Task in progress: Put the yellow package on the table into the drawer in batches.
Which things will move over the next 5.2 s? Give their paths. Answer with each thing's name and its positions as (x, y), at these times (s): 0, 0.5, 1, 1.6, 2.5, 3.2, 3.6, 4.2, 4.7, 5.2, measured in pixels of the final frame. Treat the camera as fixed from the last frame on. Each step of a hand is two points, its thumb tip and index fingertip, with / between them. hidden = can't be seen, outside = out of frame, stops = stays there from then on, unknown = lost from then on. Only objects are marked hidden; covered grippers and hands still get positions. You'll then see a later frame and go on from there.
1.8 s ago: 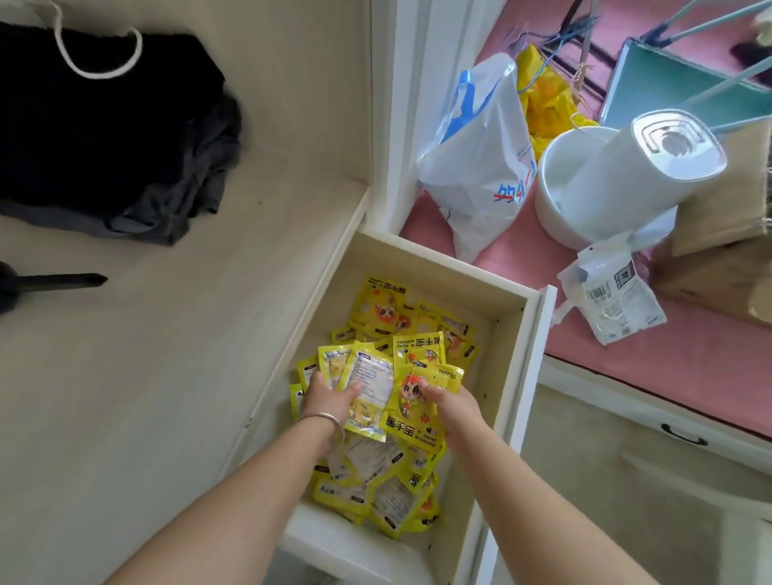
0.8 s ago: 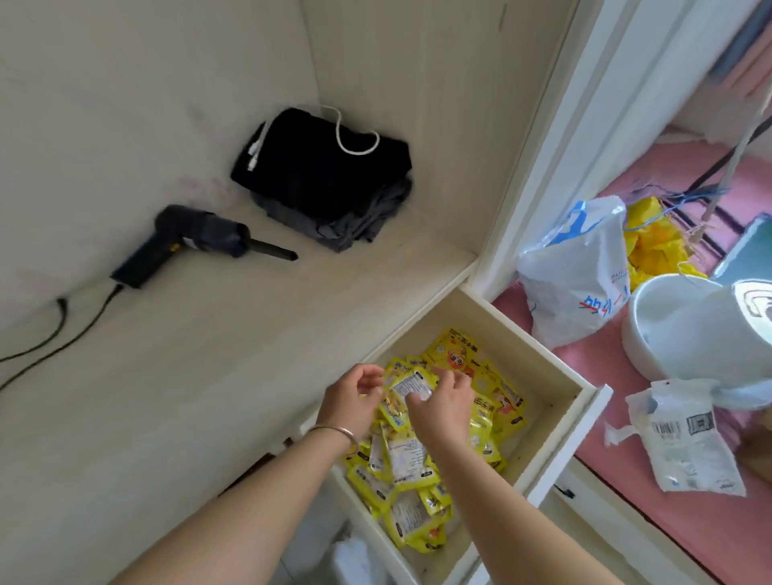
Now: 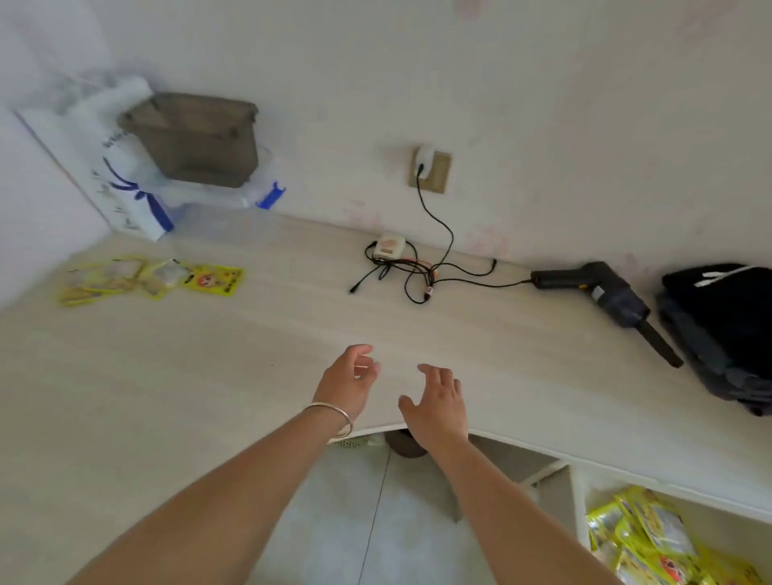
bunch of yellow packets: (154, 279) (154, 279) (154, 279) (171, 292) (155, 301) (160, 298) (155, 282) (175, 293) (296, 329) (526, 450)
left hand: (377, 361)/(373, 347) (158, 334)/(155, 323) (124, 297)/(120, 289) (134, 285)/(139, 281) (113, 276)/(68, 269) (117, 276)/(69, 270) (121, 271)/(53, 256) (149, 281)/(146, 288) (287, 317)/(285, 324) (525, 434)/(520, 442)
right hand: (403, 391)/(420, 361) (217, 346)/(231, 321) (198, 291)/(201, 276) (205, 290)/(215, 263) (145, 291)/(148, 279) (155, 277)/(176, 272) (153, 249)/(154, 252) (180, 268)/(182, 273) (312, 315)/(315, 317) (554, 445)/(553, 444)

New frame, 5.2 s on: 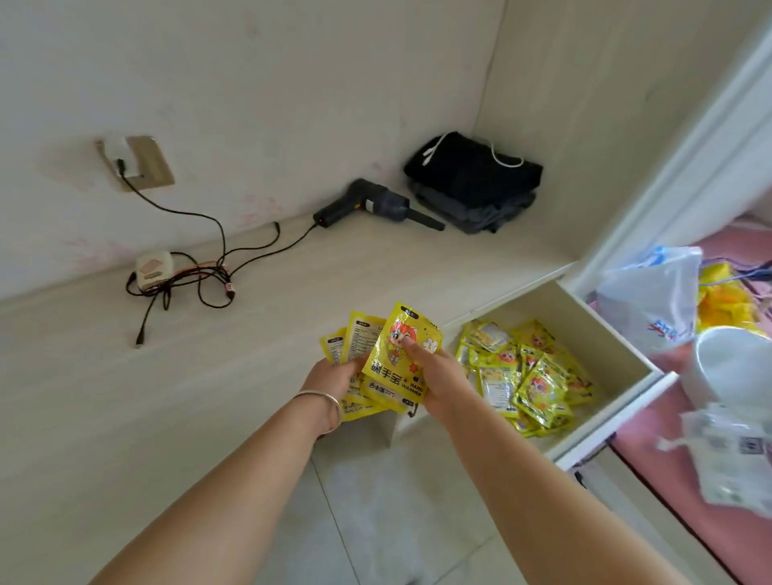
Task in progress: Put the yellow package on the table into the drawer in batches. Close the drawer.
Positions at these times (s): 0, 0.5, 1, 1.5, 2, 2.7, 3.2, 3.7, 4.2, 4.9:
bunch of yellow packets: (381, 362) (519, 342) (544, 354) (527, 374) (547, 358) (540, 364) (540, 364) (540, 364) (540, 364) hidden
white wooden drawer: (543, 374) (543, 374) (543, 374) (543, 374) (543, 374) (540, 376) (527, 362) (517, 342) (509, 325) (489, 328)
left hand: (374, 351)/(374, 360) (506, 334)/(496, 346) (526, 352)/(494, 351) (502, 368)/(474, 360) (524, 373)/(505, 345) (591, 450)/(567, 428) (566, 425)/(545, 409) (541, 383)/(522, 362) (499, 354)/(478, 301) (463, 345)/(462, 300)
right hand: (397, 342)/(397, 342) (529, 328)/(535, 352) (555, 365)/(555, 376) (553, 396)/(553, 396) (580, 390)/(576, 379) (607, 463)/(596, 436) (581, 432)/(577, 411) (555, 401)/(549, 379) (520, 351)/(518, 307) (494, 328)/(505, 288)

